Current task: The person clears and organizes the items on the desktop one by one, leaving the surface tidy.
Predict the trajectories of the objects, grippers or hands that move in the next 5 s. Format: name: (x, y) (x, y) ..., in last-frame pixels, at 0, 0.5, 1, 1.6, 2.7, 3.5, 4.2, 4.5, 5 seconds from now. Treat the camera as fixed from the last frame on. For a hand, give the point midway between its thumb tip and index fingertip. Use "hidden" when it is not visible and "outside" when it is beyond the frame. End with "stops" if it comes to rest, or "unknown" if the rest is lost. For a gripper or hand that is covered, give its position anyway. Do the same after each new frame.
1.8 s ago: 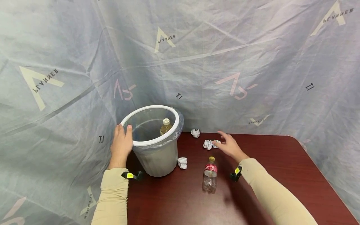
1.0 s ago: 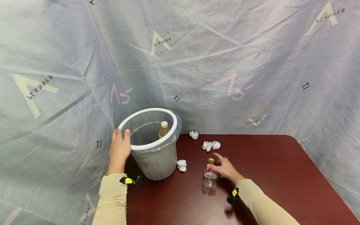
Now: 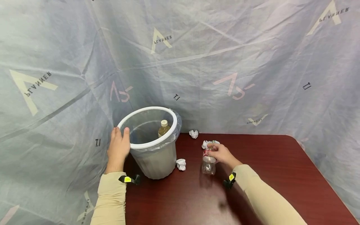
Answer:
clear plastic bottle with red label: (209, 161) (203, 139) (195, 124) (177, 114) (141, 140) stops
right hand: (207, 150) (202, 127) (193, 110) (176, 99) (163, 104) (191, 117) (185, 148) (182, 156) (180, 163)

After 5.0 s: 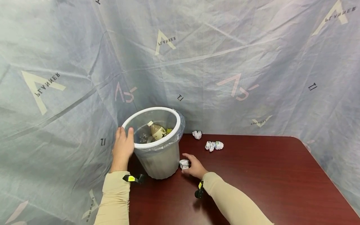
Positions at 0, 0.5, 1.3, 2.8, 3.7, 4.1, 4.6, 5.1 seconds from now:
gray trash bin with white rim: hidden (156, 144) hidden (166, 147) (166, 147) (166, 147) hidden hidden
crumpled white paper ball: (184, 164) (184, 166) (194, 139) (177, 115) hidden hidden hidden hidden
right hand: (183, 163) (185, 167) (195, 139) (177, 116) (202, 106) (213, 112) (221, 129) (219, 142)

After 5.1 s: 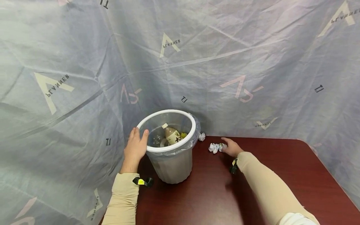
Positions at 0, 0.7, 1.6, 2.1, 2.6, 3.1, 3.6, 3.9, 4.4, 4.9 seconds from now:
crumpled white paper ball: (223, 148) (222, 152) (220, 130) (204, 112) (183, 111) (180, 128) hidden hidden hidden hidden
right hand: (222, 143) (222, 153) (222, 131) (205, 113) (184, 112) (176, 116) (190, 105) (203, 111) (210, 125) (212, 140)

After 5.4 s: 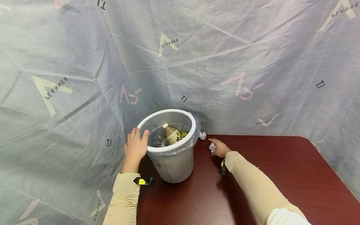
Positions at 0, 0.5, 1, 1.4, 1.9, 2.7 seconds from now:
crumpled white paper ball: (213, 148) (214, 152) (215, 133) (206, 113) (180, 112) hidden
right hand: (211, 147) (214, 155) (214, 134) (204, 115) (178, 113) (186, 102)

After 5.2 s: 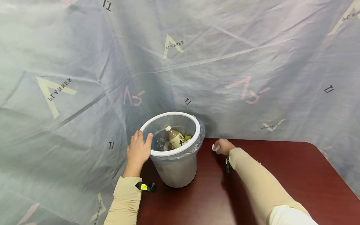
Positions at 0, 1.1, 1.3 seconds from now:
crumpled white paper ball: (216, 148) (189, 113) (183, 133)
right hand: (217, 151) (190, 117) (189, 115)

